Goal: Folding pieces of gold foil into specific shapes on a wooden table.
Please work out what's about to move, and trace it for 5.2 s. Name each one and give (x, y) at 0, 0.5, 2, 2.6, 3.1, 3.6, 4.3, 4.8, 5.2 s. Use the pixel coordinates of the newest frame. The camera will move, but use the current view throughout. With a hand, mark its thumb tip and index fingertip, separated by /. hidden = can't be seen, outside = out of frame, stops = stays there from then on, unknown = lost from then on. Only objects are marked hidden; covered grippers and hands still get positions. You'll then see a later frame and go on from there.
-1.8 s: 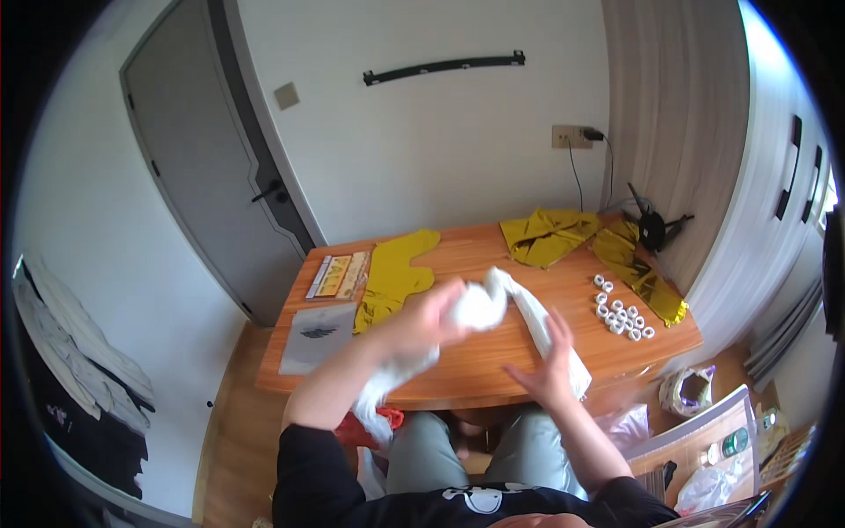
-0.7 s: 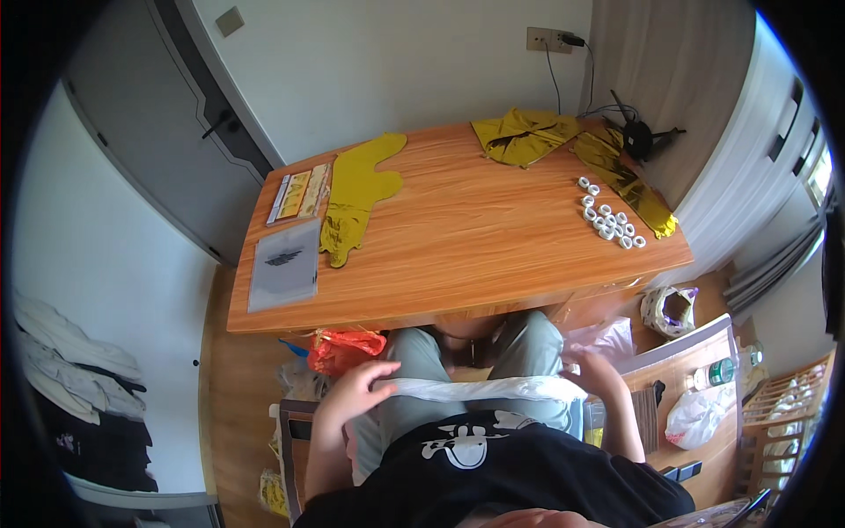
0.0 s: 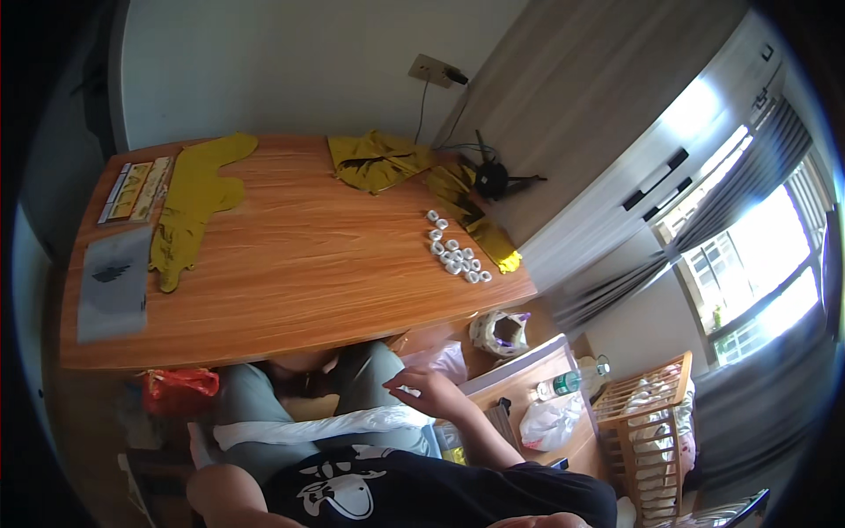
gold foil letter A balloon: (378, 160) (378, 160) (391, 141) (390, 159) (376, 163) (369, 160) (511, 142) (435, 390) (328, 299)
right hand: (394, 393)/(388, 386) (399, 376)/(394, 370) (342, 157)/(336, 145) (367, 192)/(363, 185) (370, 172)/(370, 180) (399, 141)/(406, 141) (461, 204)/(453, 194) (486, 347)/(493, 326) (344, 202)/(354, 190)

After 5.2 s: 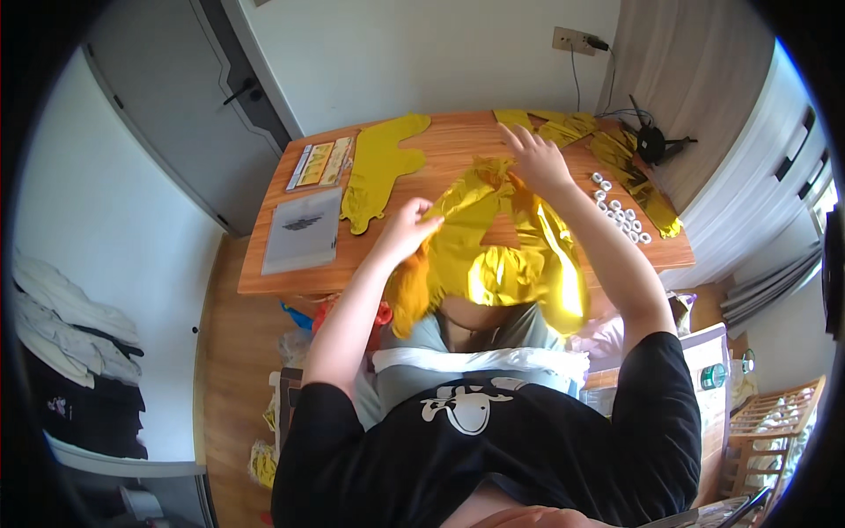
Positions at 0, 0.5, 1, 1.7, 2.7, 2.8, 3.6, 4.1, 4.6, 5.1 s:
gold foil letter A balloon: (491, 244) (459, 220) (422, 213) stops
gold foil letter F balloon: (376, 166) (376, 166) (376, 166) (372, 164) (415, 118) (458, 81) (532, 190) (500, 215) (481, 218) (464, 214)
left hand: (441, 222)/(435, 213) (396, 219)/(377, 201) (369, 238)/(341, 224) (373, 247)/(351, 237) (362, 256)/(342, 247) (367, 250)/(348, 240) (399, 264)/(392, 242) (399, 264)/(392, 244) (396, 263)/(388, 245) (390, 259)/(383, 238)
right hand: (502, 163)/(509, 152) (501, 222)/(508, 194) (391, 217)/(387, 211) (361, 235)/(361, 228) (459, 97)/(460, 103) (503, 64)/(506, 66) (517, 257)/(514, 244) (488, 304)/(476, 285) (482, 284)/(480, 247) (458, 267)/(458, 234)

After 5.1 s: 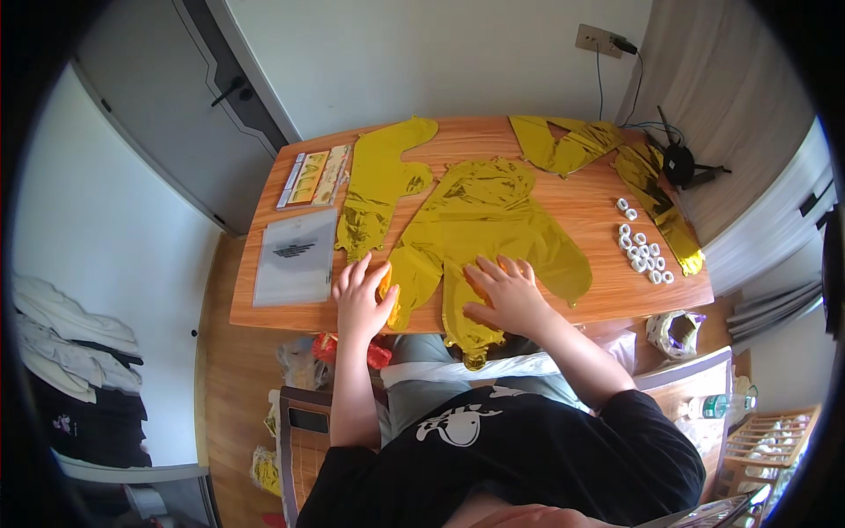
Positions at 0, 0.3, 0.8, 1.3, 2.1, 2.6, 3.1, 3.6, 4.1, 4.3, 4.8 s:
gold foil letter F balloon: (479, 244) (482, 243) (488, 230) (508, 202) stops
gold foil letter L balloon: (660, 206) (660, 206) (660, 206) (660, 206) (685, 215) (703, 218) (702, 215) (700, 215) (701, 213) (701, 212) (712, 224)
right hand: (470, 305)/(472, 266) (510, 186)/(519, 176) (518, 164)/(528, 154) (489, 253)/(501, 209) (672, 268)/(675, 258) (676, 262)/(675, 260) (679, 255)/(680, 250) (680, 262)/(682, 251) (677, 269)/(679, 254) (671, 267)/(675, 252) (672, 250)/(673, 250)

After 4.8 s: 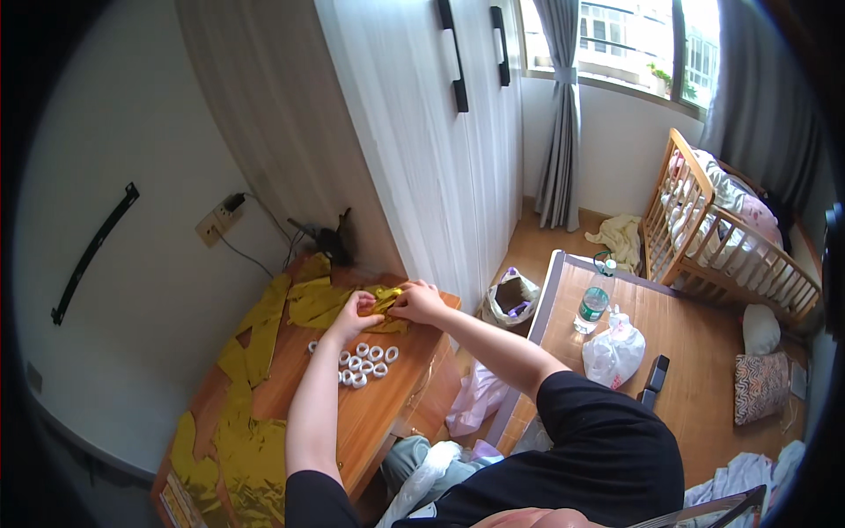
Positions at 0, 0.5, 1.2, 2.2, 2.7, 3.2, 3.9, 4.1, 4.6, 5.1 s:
gold foil letter L balloon: (346, 301) (348, 298) (353, 298) (360, 294) (357, 292) (293, 246) (277, 439) (329, 457) (271, 520) outside
left hand: (382, 317)/(374, 299) (387, 329)/(382, 317) (383, 294)/(380, 301) (374, 289)/(370, 292) (358, 294)/(352, 278) (269, 237)/(270, 242) (237, 473)/(249, 459) outside/(397, 524) outside outside
right hand: (391, 313)/(396, 309) (390, 305)/(392, 301) (401, 295)/(401, 292) (397, 300)/(402, 297) (399, 309)/(401, 295) (400, 309)/(406, 301) (366, 341)/(343, 342) (317, 374)/(307, 376) (316, 516)/(294, 493) outside

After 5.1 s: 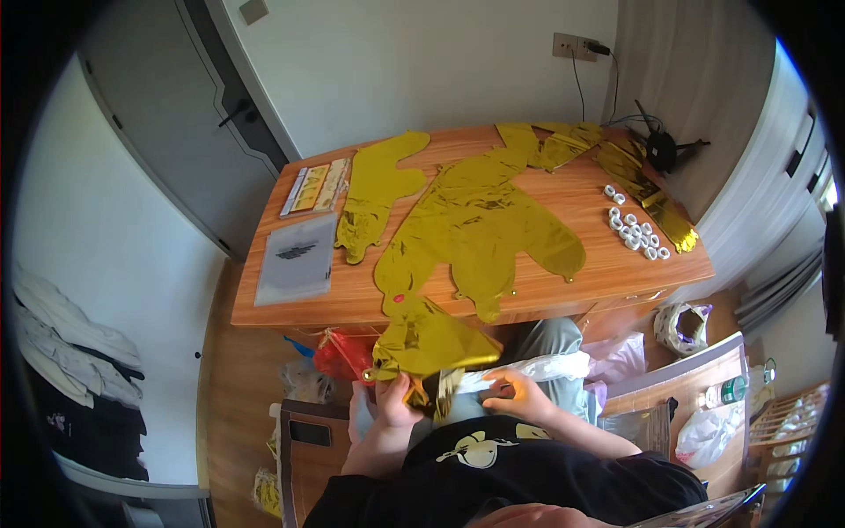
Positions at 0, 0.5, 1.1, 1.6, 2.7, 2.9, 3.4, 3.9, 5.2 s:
gold foil letter L balloon: (429, 346) (390, 349) (494, 267) (491, 234) (494, 255) (494, 251) (480, 239) (474, 280) (483, 243)
left hand: (400, 379)/(392, 343) (329, 369)/(351, 313) (383, 168)/(387, 162) (396, 160)/(400, 156) (411, 162)/(415, 156) (413, 162)/(417, 157) (406, 161)/(410, 154) (427, 254)/(429, 225) (485, 180)/(457, 150)
right hand: (485, 404)/(486, 379) (488, 390)/(487, 382) (602, 322)/(603, 305) (577, 286)/(580, 280) (578, 300)/(597, 297) (569, 306)/(571, 306) (557, 312)/(566, 299) (554, 377)/(549, 366) (507, 203)/(510, 192)

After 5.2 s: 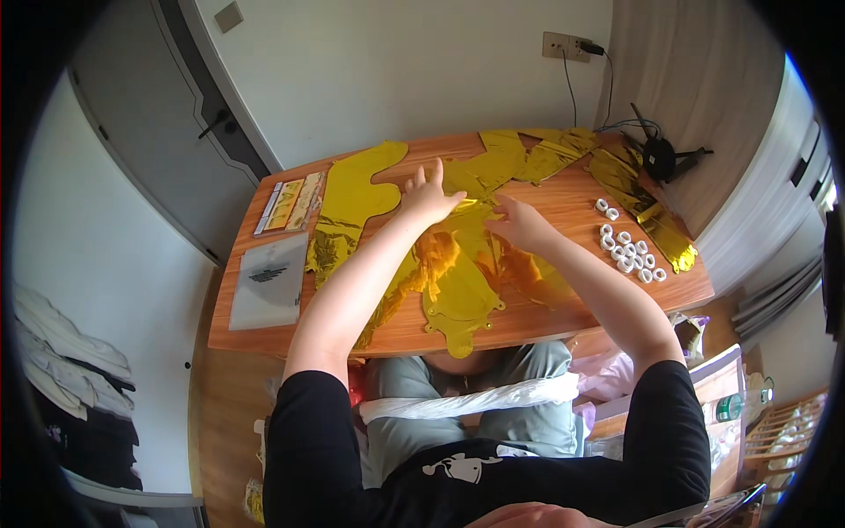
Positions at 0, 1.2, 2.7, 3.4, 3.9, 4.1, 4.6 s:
left hand: (465, 194)/(434, 161) (462, 229)/(437, 199) unknown
right hand: (487, 220)/(491, 207) (499, 242)/(497, 232) (498, 244)/(497, 234) (501, 243)/(498, 232) stops

